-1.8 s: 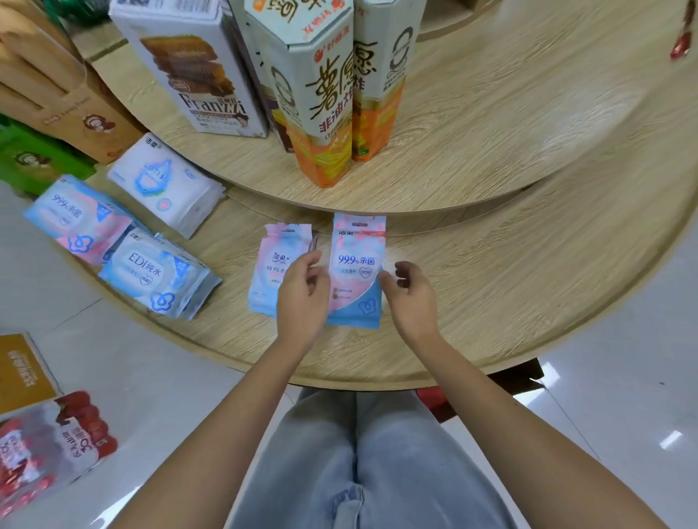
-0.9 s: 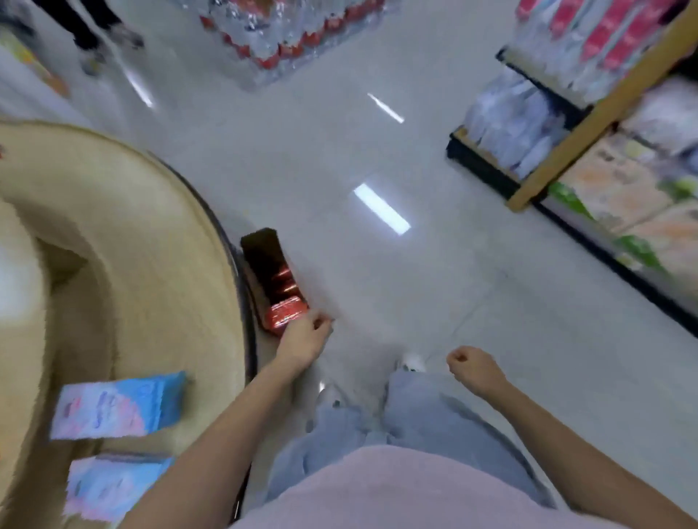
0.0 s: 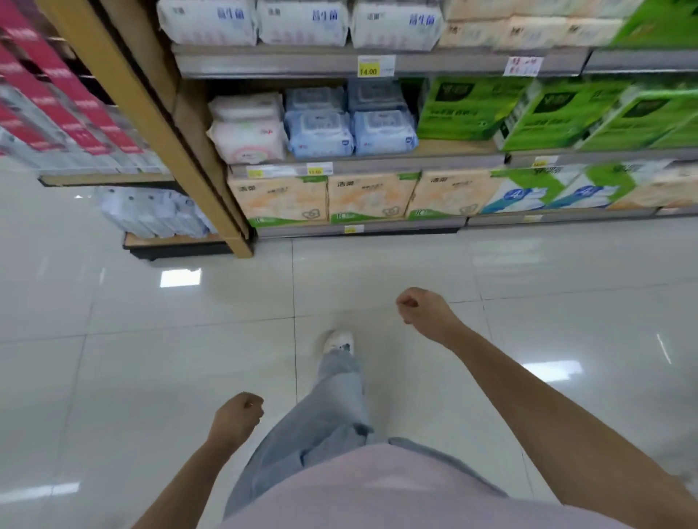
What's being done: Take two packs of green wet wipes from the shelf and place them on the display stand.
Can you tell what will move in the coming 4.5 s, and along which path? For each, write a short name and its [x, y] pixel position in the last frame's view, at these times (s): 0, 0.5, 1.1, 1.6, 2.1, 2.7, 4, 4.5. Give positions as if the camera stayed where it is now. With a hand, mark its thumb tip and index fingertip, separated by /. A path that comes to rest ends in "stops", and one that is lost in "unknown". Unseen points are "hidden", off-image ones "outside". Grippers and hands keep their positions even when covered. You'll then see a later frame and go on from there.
green wet wipes pack: hidden hidden outside outside outside outside [380, 147] outside
green wet wipes pack: hidden hidden hidden hidden outside outside [392, 76] [297, 448]
left hand: [260, 399]/[266, 400] [372, 176]/[375, 179] outside outside outside outside [386, 150]/[360, 179] outside
right hand: [406, 302]/[401, 305] [471, 248]/[469, 257] outside outside outside outside [386, 120]/[359, 106] [320, 448]/[277, 450]

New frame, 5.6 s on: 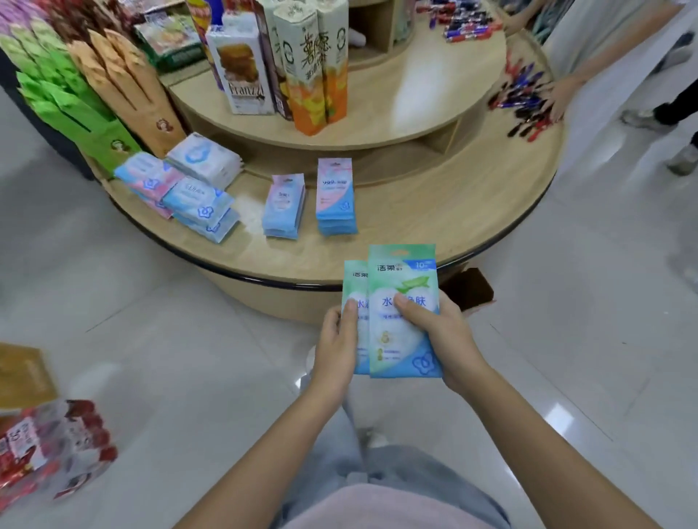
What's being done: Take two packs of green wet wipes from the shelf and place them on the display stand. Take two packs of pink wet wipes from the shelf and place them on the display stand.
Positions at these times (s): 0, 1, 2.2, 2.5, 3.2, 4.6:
green wet wipes pack: [358, 314] [368, 179] hidden hidden hidden hidden
green wet wipes pack: [404, 312] [389, 188] [384, 197] stops
left hand: [351, 292]/[361, 303] [385, 192]/[380, 192] [375, 205]/[373, 201] [385, 202]/[393, 199] [417, 390]/[418, 401] outside
right hand: [392, 297]/[391, 288] [386, 181]/[389, 184] [391, 191]/[396, 197] [421, 204]/[414, 209] [362, 522]/[351, 513] outside

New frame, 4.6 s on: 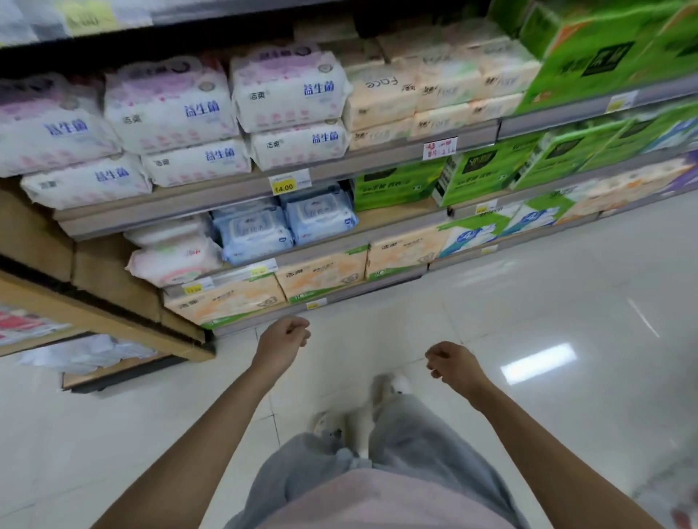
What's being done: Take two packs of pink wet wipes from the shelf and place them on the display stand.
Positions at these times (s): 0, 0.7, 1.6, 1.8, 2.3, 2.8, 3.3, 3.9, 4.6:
pink wet wipes pack: hidden outside outside outside outside outside [303, 479] hidden hidden
pink wet wipes pack: hidden hidden outside outside outside outside [262, 341] outside hidden
left hand: [306, 323]/[313, 320] [446, 2]/outside outside outside outside outside [311, 463]/[283, 486] unknown
right hand: [435, 357]/[428, 358] [487, 14]/[484, 3] outside outside outside outside [285, 339]/[245, 326] outside unknown

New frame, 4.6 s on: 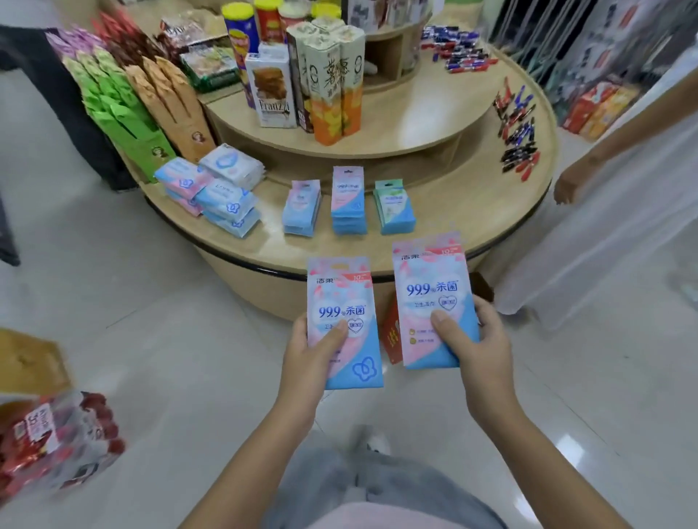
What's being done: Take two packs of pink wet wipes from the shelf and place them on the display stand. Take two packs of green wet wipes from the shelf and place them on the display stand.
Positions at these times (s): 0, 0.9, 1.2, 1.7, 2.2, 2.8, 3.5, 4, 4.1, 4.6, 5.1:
pink wet wipes pack: [344, 322] [345, 175] [342, 180] hidden hidden hidden hidden hidden hidden hidden hidden
pink wet wipes pack: [434, 301] [375, 174] [365, 169] [345, 180] stops
left hand: [343, 319]/[334, 312] [337, 169]/[339, 176] [339, 176]/[340, 183] [331, 173]/[340, 180] [345, 183]/[338, 182] [314, 183]/[318, 185] [394, 356]/[388, 360] outside outside outside unknown
right hand: [431, 309]/[443, 293] [374, 171]/[384, 177] [362, 170]/[371, 173] [345, 184]/[355, 183] [348, 186]/[353, 184] [386, 191]/[380, 193] [348, 467]/[341, 458] outside outside outside unknown

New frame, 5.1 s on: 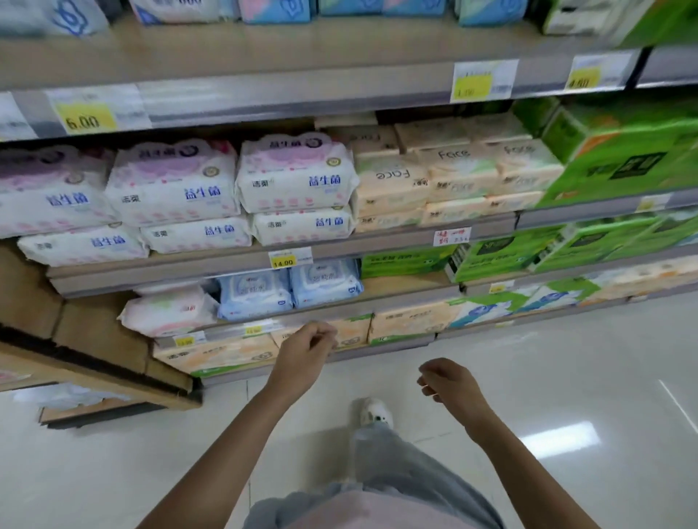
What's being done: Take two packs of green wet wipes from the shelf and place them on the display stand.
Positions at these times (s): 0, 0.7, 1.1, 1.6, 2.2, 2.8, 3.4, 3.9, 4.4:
green wet wipes pack: [491, 11] [491, 11] [477, 1] [412, 6] [381, 15] [281, 138] outside hidden hidden
green wet wipes pack: hidden hidden hidden outside outside [412, 22] outside hidden hidden
left hand: [330, 333]/[339, 333] outside outside outside outside [287, 65]/[261, 63] outside unknown
right hand: [427, 374]/[419, 373] outside outside outside outside [399, 61]/[411, 57] outside/[149, 510] unknown

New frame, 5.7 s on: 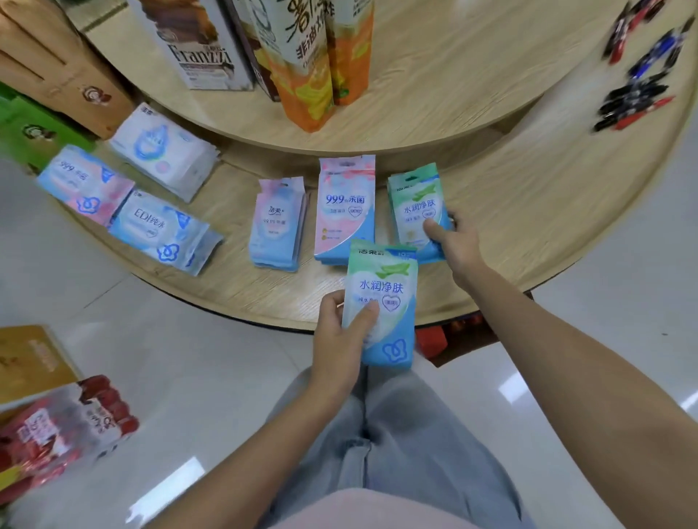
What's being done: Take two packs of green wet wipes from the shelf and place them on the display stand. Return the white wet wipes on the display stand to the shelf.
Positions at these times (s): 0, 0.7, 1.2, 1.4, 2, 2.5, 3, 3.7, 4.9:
green wet wipes pack: [381, 304] [443, 203] [432, 215] [430, 213] [433, 219] stops
green wet wipes pack: [420, 212] [404, 200] [404, 200] [404, 200] [404, 200] hidden hidden hidden hidden
white wet wipes pack: [159, 147] [159, 147] [159, 147] [159, 147] [159, 147] [159, 147] [159, 147] [163, 146] outside
left hand: [375, 303]/[362, 299] [444, 203]/[417, 190] [421, 219]/[405, 209] [410, 221]/[405, 204] [119, 401]/[130, 386] outside outside [156, 140]/[149, 127] outside/[6, 67]
right hand: [425, 225]/[433, 219] [473, 207]/[460, 205] [442, 223]/[441, 218] [461, 219]/[462, 210] [233, 274]/[223, 283] [101, 327]/[86, 338] [117, 166]/[102, 167] [201, 170]/[197, 172] [129, 164]/[166, 162]

